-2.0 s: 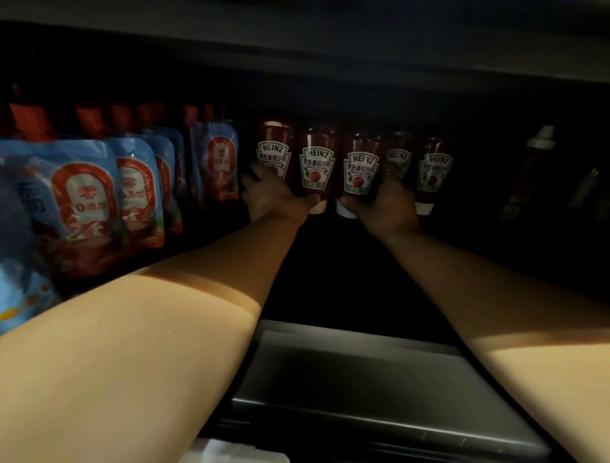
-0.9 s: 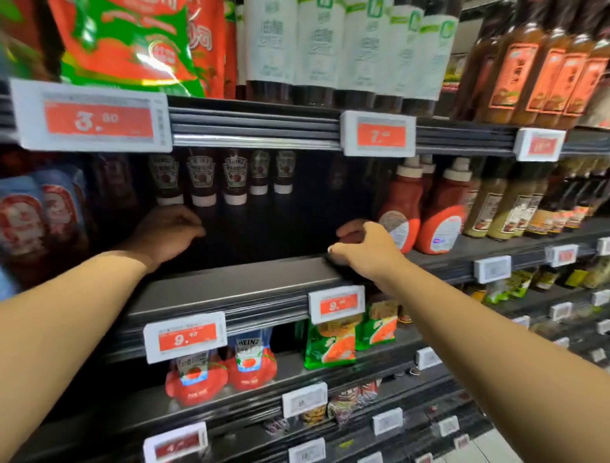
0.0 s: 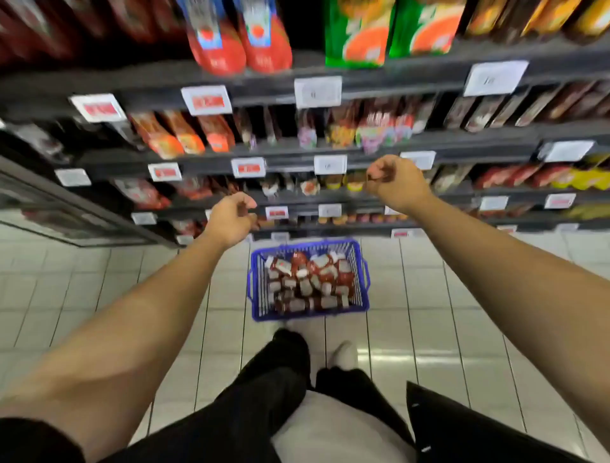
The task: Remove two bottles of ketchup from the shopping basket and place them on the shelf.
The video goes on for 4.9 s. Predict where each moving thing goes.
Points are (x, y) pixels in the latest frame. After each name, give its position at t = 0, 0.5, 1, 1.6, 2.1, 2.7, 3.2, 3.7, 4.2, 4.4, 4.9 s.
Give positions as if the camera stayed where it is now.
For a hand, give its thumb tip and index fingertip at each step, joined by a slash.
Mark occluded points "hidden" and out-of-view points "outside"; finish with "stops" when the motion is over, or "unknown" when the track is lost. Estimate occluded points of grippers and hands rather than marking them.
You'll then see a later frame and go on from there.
Heinz ketchup bottle with white cap: (295, 305) (295, 305) (299, 303) (290, 293) (290, 259) outside outside outside outside outside outside
Heinz ketchup bottle with white cap: hidden (333, 281) (338, 288) (330, 287) (358, 266) (346, 30) outside outside outside outside outside
left hand: (250, 218)/(255, 214) (273, 307)/(268, 305) (302, 310)/(291, 296) (290, 299)/(283, 285) (296, 259)/(289, 240) outside outside outside outside outside outside
right hand: (369, 189)/(372, 182) (339, 292)/(340, 289) (329, 303)/(319, 295) (328, 301)/(326, 281) (353, 255)/(344, 251) (311, 4)/outside outside outside outside outside outside

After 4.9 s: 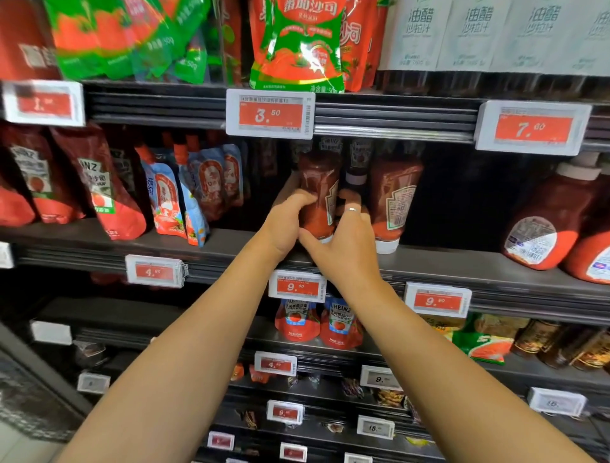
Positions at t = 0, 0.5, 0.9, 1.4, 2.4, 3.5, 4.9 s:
Heinz ketchup bottle with white cap: (319, 196) (312, 192) (313, 200) (319, 231) hidden (375, 201) (398, 163)
Heinz ketchup bottle with white cap: (394, 202) (394, 202) (394, 202) (401, 204) (399, 213) (426, 207) (429, 161)
left hand: (317, 198)/(329, 195) (338, 201)/(306, 179) (311, 184)/(288, 167) (374, 201)/(379, 197) (367, 208)/(349, 174) (380, 231)/(366, 152) (395, 182)/(394, 129)
right hand: (296, 230)/(339, 197) (306, 235)/(324, 220) (347, 242)/(354, 214) (358, 229)/(407, 199) (373, 235)/(398, 212) (391, 236)/(452, 177) (412, 180)/(435, 156)

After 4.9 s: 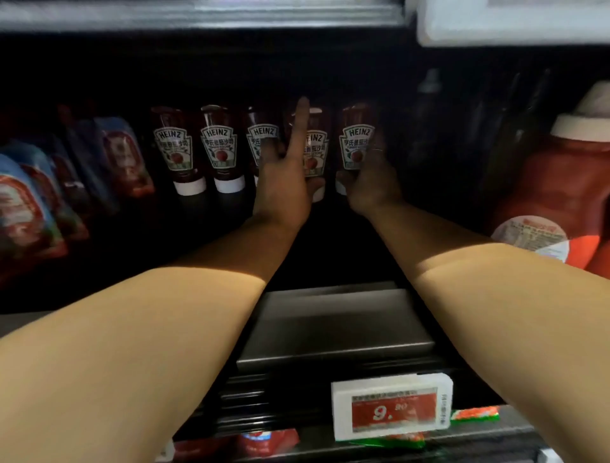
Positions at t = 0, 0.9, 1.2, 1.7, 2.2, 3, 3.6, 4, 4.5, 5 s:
left hand: (316, 182)/(296, 102) (218, 173)/(129, 153) (224, 174)/(149, 145) (220, 169)/(167, 152) (214, 175)/(181, 158) (176, 153)/(181, 158) (195, 210)/(197, 203) (176, 271)/(175, 259) outside outside
right hand: (340, 174)/(365, 139) (295, 161)/(376, 138) (300, 157)/(373, 134) (312, 154)/(371, 140) (351, 159)/(364, 147) (353, 147)/(366, 146) (326, 222)/(340, 191) (340, 272)/(356, 234) outside outside

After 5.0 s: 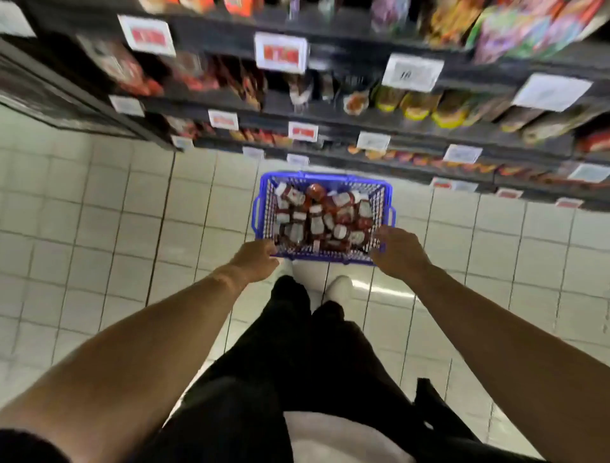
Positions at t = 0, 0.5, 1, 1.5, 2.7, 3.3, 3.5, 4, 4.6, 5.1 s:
Heinz ketchup bottle with white cap: (297, 229) (297, 229) (309, 233) (322, 237) hidden hidden hidden hidden hidden hidden
Heinz ketchup bottle with white cap: (364, 214) (364, 214) (365, 222) (366, 234) hidden hidden hidden hidden hidden hidden
left hand: (276, 262)/(274, 256) (308, 239)/(299, 235) unknown
right hand: (373, 253)/(374, 241) (343, 250)/(349, 235) unknown

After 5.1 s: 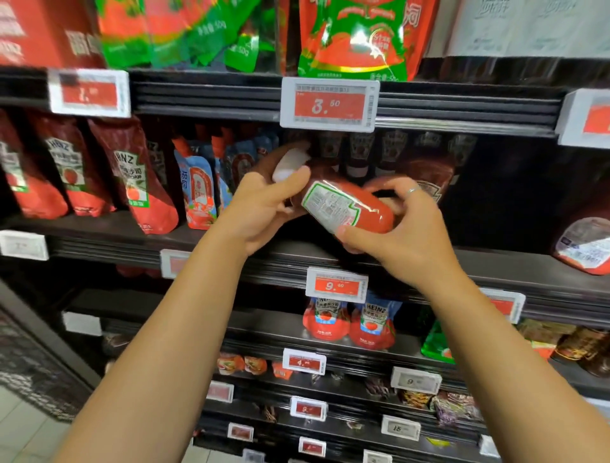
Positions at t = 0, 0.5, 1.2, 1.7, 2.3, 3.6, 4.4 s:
Heinz ketchup bottle with white cap: (335, 199) (325, 196) (324, 196) (325, 197) (325, 195) (350, 189) (350, 189)
Heinz ketchup bottle with white cap: (426, 177) (426, 177) (426, 177) (426, 177) (426, 177) (447, 200) (455, 210)
left hand: (306, 177)/(309, 156) (331, 230)/(325, 201) (329, 227)/(304, 197) (346, 233)/(317, 200) (329, 219)/(316, 199) (438, 234)/(392, 211) (373, 220)/(370, 209)
right hand: (339, 234)/(364, 192) (316, 177)/(337, 152) (317, 205)/(326, 184) (338, 210)/(334, 192) (318, 211)/(335, 188) (415, 251)/(422, 213) (423, 228)/(434, 202)

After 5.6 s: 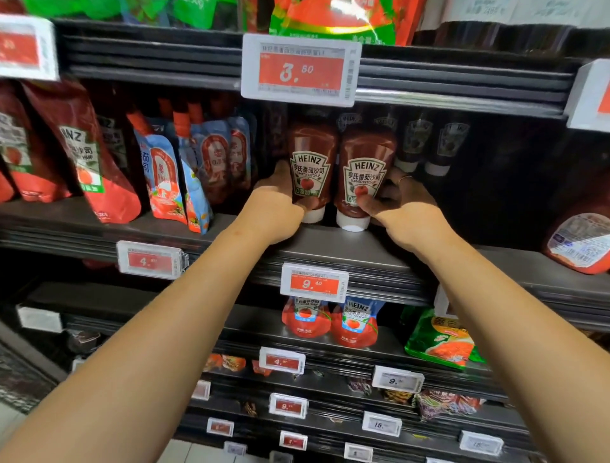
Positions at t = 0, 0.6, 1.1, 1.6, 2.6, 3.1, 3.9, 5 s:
Heinz ketchup bottle with white cap: (311, 170) (311, 146) (312, 138) (314, 136) (312, 137) (310, 139) (310, 139) hidden
Heinz ketchup bottle with white cap: (362, 178) (352, 151) (348, 141) (344, 139) (345, 140) (346, 144) (346, 144) hidden
left hand: (313, 196)/(292, 170) (316, 167)/(304, 144) (316, 157)/(297, 122) (308, 162)/(304, 103) (315, 157)/(301, 118) (310, 166)/(312, 150) (296, 323)/(294, 306) outside
right hand: (355, 195)/(367, 175) (346, 158)/(355, 150) (341, 154)/(365, 129) (358, 163)/(358, 105) (348, 159)/(363, 126) (391, 198)/(398, 180) (468, 372)/(462, 352) outside

